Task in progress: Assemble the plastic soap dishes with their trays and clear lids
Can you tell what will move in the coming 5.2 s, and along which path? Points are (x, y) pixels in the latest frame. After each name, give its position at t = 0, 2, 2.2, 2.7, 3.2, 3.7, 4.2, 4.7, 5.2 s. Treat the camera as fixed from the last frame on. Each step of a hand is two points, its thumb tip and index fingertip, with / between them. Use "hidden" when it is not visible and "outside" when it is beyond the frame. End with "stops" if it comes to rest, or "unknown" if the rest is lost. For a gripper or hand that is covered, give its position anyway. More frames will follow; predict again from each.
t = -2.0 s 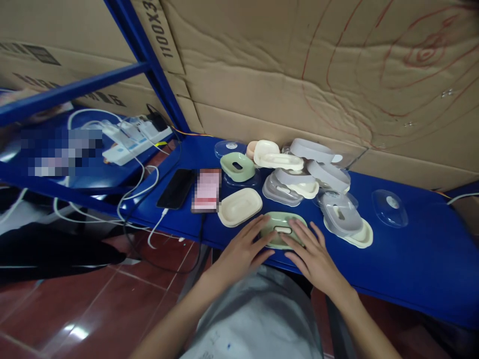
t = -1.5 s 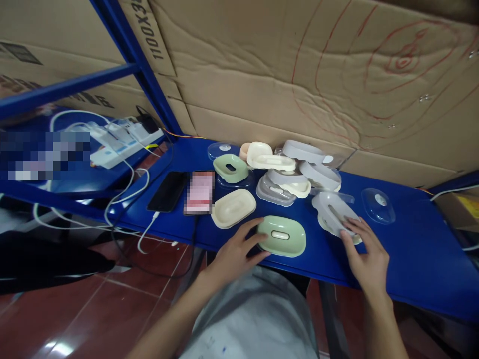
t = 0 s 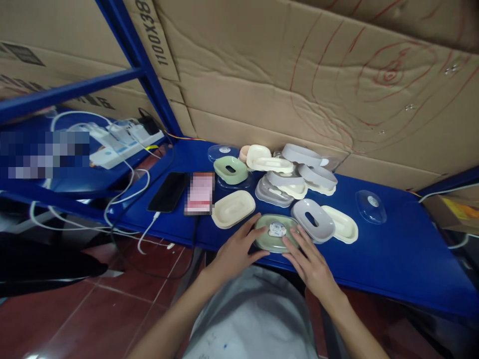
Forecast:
green slotted soap dish: (275, 235) hidden (388, 223) stops
clear lid with sticker: (276, 230) hidden (394, 219) stops
cream soap tray: (234, 209) (236, 208) (243, 215) (260, 236) (267, 231) (267, 234) (267, 234) (269, 235) (272, 239)
grey slotted soap dish: (313, 219) (313, 219) (313, 219) (290, 229) (267, 229) (266, 234) (268, 234) (268, 234) (270, 240)
clear lid with sticker: (370, 206) (370, 206) (370, 206) (370, 206) (370, 206) (370, 206) (358, 192) (353, 198) (268, 236)
left hand: (265, 253)/(268, 229) (239, 231)/(244, 223) (242, 236)/(249, 228) (253, 250)/(260, 236) (256, 249)/(261, 234) (254, 250)/(259, 230) (258, 250)/(261, 237) (255, 251)/(259, 227) (256, 253)/(260, 224)

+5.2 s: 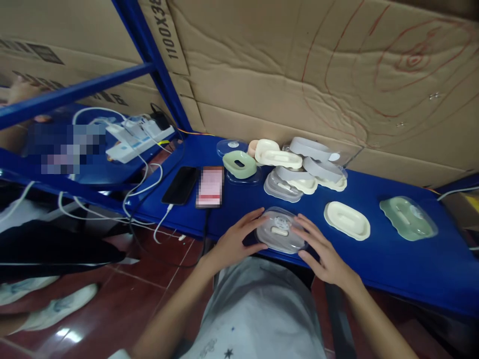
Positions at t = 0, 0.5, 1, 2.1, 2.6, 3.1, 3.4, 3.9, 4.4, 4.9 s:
grey slotted soap dish: (281, 232) (280, 233) (282, 233) (380, 203) (370, 193) stops
clear lid with sticker: (281, 227) (279, 228) (282, 230) (381, 199) (372, 190) stops
cream soap tray: (347, 220) (347, 220) (347, 220) (347, 220) (347, 220) (286, 229) (280, 228) (277, 238) (278, 226) (286, 227)
grey slotted soap dish: (324, 171) (324, 171) (324, 171) (324, 171) (324, 171) (324, 171) (324, 171) (288, 223) (279, 226) (287, 227)
clear lid with sticker: (244, 177) (244, 177) (244, 177) (244, 177) (244, 177) (244, 177) (244, 177) (244, 177) (244, 177) (250, 186)
left hand: (266, 246)/(270, 218) (265, 247)/(267, 226) (264, 246)/(269, 229) (264, 236)/(269, 223) (264, 234)/(268, 229) (270, 247)/(278, 229) (268, 245)/(270, 230) (267, 245)/(272, 218) (261, 231)/(265, 217) (251, 205)/(253, 192)
right hand: (299, 251)/(291, 229) (288, 253)/(281, 230) (288, 253)/(282, 232) (373, 216)/(395, 197) (363, 223)/(363, 208) (330, 201)/(329, 182) (337, 183)/(334, 177) (299, 246)/(289, 238) (287, 247)/(278, 238) (290, 249)/(284, 240)

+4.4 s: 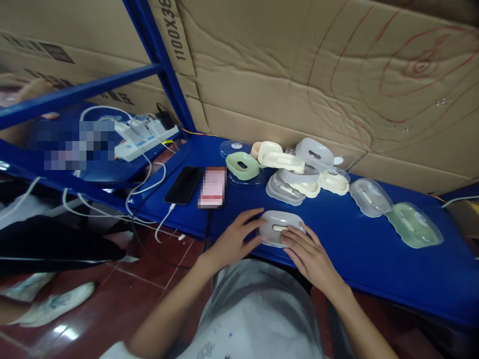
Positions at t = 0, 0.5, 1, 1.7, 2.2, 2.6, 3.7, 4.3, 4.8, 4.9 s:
cream soap tray: (280, 228) (287, 230) (290, 233) hidden hidden hidden hidden hidden hidden hidden
grey slotted soap dish: (281, 228) (286, 229) (287, 233) (289, 232) (289, 230) (291, 228) (293, 229) (291, 230) (353, 218) (359, 220)
clear lid with sticker: (246, 178) (252, 187) (254, 208) (290, 228) (291, 226) (292, 224) (294, 225) (292, 226) (354, 214) (360, 216)
green slotted soap dish: (242, 166) (242, 166) (242, 166) (242, 166) (242, 166) (242, 166) (242, 166) (242, 166) (248, 172) (251, 182)
left hand: (263, 233)/(267, 219) (253, 207)/(255, 194) (250, 224)/(250, 206) (272, 243)/(284, 229) (275, 245)/(288, 227) (276, 242)/(290, 222) (279, 243)/(289, 219) (279, 246)/(288, 223) (253, 189)/(262, 180) (258, 200)/(269, 191)
right hand: (289, 250)/(279, 241) (291, 252)/(285, 243) (294, 251)/(294, 230) (295, 249)/(299, 224) (300, 248)/(304, 228) (301, 246)/(307, 224) (306, 245)/(305, 224) (301, 247)/(303, 225) (338, 233)/(343, 213) (328, 223)/(329, 203)

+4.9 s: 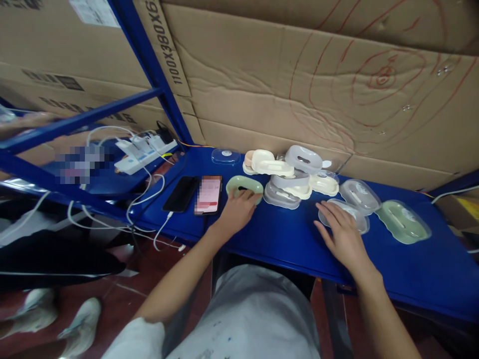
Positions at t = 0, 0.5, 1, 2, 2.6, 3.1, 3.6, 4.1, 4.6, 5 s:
green slotted soap dish: (245, 188) (252, 217) (261, 230) (240, 195) stops
grey slotted soap dish: (290, 181) (288, 180) (289, 213) (259, 224) (284, 224) (278, 231) (274, 227) (275, 230) (278, 232) (280, 232)
cream soap tray: (297, 191) (297, 191) (297, 191) (300, 218) (288, 237) (278, 230) (274, 226) hidden hidden hidden
clear lid with sticker: (281, 193) (281, 193) (281, 193) (281, 193) (281, 193) (281, 193) (284, 194) (274, 225) (277, 228) (280, 229)
left hand: (251, 205)/(261, 196) (253, 239)/(260, 227) (259, 247)/(262, 227) (247, 245)/(251, 238) (278, 246)/(282, 240) (272, 249)/(276, 244) (266, 244)/(270, 227) (267, 247)/(267, 218) (270, 247)/(270, 218) (270, 247)/(271, 219)
right hand: (317, 223)/(316, 205) (293, 181)/(294, 176) (291, 234)/(287, 225) (303, 237)/(296, 229) (299, 249)/(295, 230) (304, 231)/(299, 213) (301, 215)/(297, 198) (288, 246)/(279, 228) (290, 248)/(284, 230) (289, 252)/(286, 232)

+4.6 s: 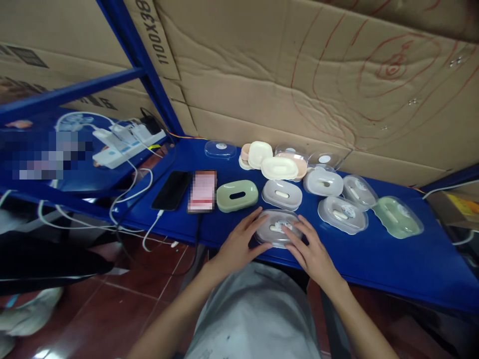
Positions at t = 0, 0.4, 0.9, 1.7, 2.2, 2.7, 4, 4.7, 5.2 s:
grey slotted soap dish: (278, 231) (282, 233) (357, 244) (371, 236) stops
clear lid with sticker: (279, 227) (282, 229) (355, 239) (375, 233) stops
grey slotted soap dish: (325, 182) (325, 182) (325, 182) (325, 182) (317, 188) (283, 237) (274, 230) stops
cream soap tray: (279, 168) (279, 168) (279, 168) (279, 168) (281, 169) (274, 197) (273, 230) stops
clear lid with sticker: (324, 161) (324, 161) (324, 161) (324, 161) (324, 161) (324, 161) (324, 161) (326, 160) (275, 223)
grey slotted soap dish: (282, 194) (282, 194) (282, 194) (274, 210) (275, 189) stops
cream soap tray: (282, 194) (282, 194) (282, 194) (273, 210) (275, 189) stops
left hand: (269, 245)/(269, 216) (269, 245)/(271, 216) (275, 229)/(283, 207) (267, 228)/(276, 216) (270, 183)/(276, 174) (248, 220)/(254, 214) (262, 244)/(262, 235) (270, 246)/(273, 228) (268, 246)/(267, 211)
right hand: (289, 245)/(284, 228) (289, 249)/(286, 230) (338, 252)/(351, 233) (329, 220)/(336, 198) (305, 193)/(306, 186) (264, 253)/(263, 242) (304, 206)/(294, 194) (324, 159)/(324, 154) (288, 230)/(281, 217)

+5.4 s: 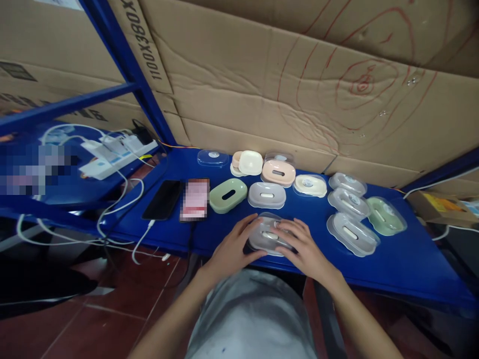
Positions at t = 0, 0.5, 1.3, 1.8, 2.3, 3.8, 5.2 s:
grey slotted soap dish: (269, 237) (269, 235) (347, 192) (354, 195) stops
clear lid with sticker: (270, 232) (270, 231) (348, 187) (355, 192) stops
grey slotted soap dish: (266, 195) (266, 195) (266, 195) (266, 195) (266, 195) (270, 193) (276, 225)
cream soap tray: (310, 184) (310, 184) (310, 184) (310, 184) (310, 184) (311, 185) (282, 240)
left hand: (264, 253)/(262, 219) (262, 251)/(262, 219) (259, 245)/(263, 222) (258, 242)/(263, 230) (258, 242)/(263, 233) (273, 202)/(274, 199) (276, 245)/(283, 235)
right hand: (276, 251)/(269, 232) (274, 250)/(262, 238) (342, 203)/(346, 182) (360, 222)/(360, 208) (348, 245)/(352, 228) (307, 194)/(303, 186) (289, 248)/(289, 231)

